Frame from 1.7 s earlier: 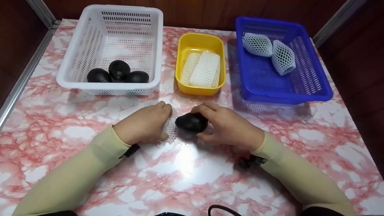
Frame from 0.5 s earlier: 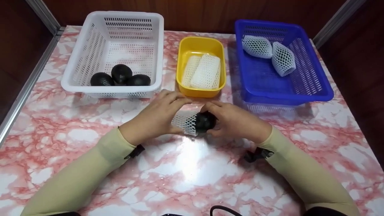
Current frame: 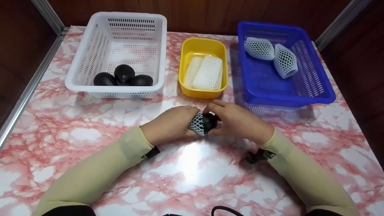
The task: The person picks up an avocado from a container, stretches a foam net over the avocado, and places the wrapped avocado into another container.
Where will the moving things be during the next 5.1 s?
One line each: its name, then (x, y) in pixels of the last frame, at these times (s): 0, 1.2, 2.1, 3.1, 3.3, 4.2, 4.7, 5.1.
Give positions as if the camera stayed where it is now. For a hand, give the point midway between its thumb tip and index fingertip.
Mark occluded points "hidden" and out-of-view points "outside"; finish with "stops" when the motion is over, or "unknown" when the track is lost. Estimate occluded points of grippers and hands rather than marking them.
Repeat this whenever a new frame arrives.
white foam net: (197, 124) (200, 125) (202, 124) (203, 126) (203, 126) (205, 129) (202, 125) (204, 126)
right hand: (210, 122) (209, 122) (215, 121) (221, 125) (220, 125) (219, 130) (222, 126) (225, 127)

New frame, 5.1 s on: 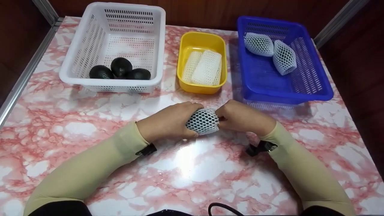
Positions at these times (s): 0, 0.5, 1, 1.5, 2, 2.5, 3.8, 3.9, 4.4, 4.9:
dark avocado: (200, 121) (201, 122) (191, 124) (192, 125) (215, 98) (225, 81) (204, 107) (203, 107) (260, 42) (264, 46)
white foam net: (202, 121) (204, 122) (189, 124) (188, 125) (213, 98) (224, 81) (200, 107) (200, 107) (255, 40) (262, 46)
left hand: (203, 119) (204, 120) (184, 125) (167, 128) (165, 129) (169, 129) stops
right hand: (223, 122) (218, 108) (193, 123) (193, 123) (214, 92) (228, 72) (205, 108) (204, 109) (255, 44) (267, 41)

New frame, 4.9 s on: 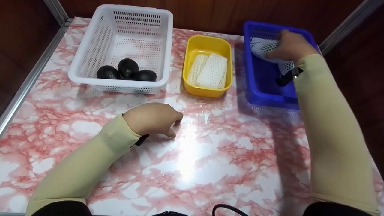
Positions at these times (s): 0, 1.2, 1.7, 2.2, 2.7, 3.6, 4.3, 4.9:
dark avocado: (270, 51) hidden (269, 64) stops
white foam net: (268, 51) hidden (269, 64) stops
left hand: (176, 130) (178, 130) (177, 130) (177, 129) (177, 129) (179, 97) (137, 56) (137, 67)
right hand: (273, 46) (245, 57) (216, 124) (213, 132) stops

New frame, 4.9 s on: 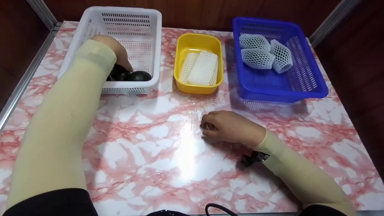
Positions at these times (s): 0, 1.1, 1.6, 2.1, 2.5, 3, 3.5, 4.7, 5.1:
dark avocado: (119, 72) (119, 72) (118, 64) (144, 45) (189, 98) (201, 124) (201, 126) stops
left hand: (127, 68) (127, 67) (130, 62) (153, 44) (196, 97) (207, 124) (207, 126) stops
right hand: (206, 130) (206, 130) (206, 130) (208, 129) (213, 126) (216, 123) (216, 124) (221, 122) (221, 122)

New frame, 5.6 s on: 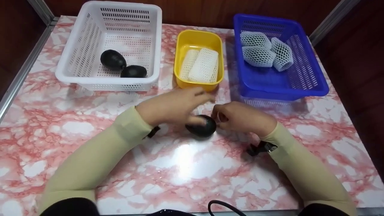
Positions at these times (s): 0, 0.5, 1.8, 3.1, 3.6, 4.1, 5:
white foam net: (203, 65) (206, 67) (198, 66) (176, 122) (174, 123) (172, 125) (185, 128)
left hand: (216, 106) (211, 57) (193, 70) (178, 122) (171, 118) (167, 122) (188, 123)

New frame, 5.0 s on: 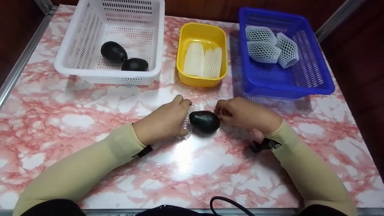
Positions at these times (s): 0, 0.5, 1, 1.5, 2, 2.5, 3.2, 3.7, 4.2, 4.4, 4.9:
dark avocado: (205, 121) (204, 119) (201, 115) stops
white foam net: (187, 124) (188, 125) (188, 126) (187, 114) (188, 115) (198, 115) (198, 114) (197, 114) (204, 114) stops
left hand: (190, 119) (192, 120) (191, 118) (198, 108) (191, 118) (206, 117) (203, 117) (193, 117) (204, 117) (205, 114) (198, 117)
right hand: (220, 114) (213, 120) (206, 115) (204, 114) (205, 115) (208, 115) (210, 112) (212, 112) (216, 111) stops

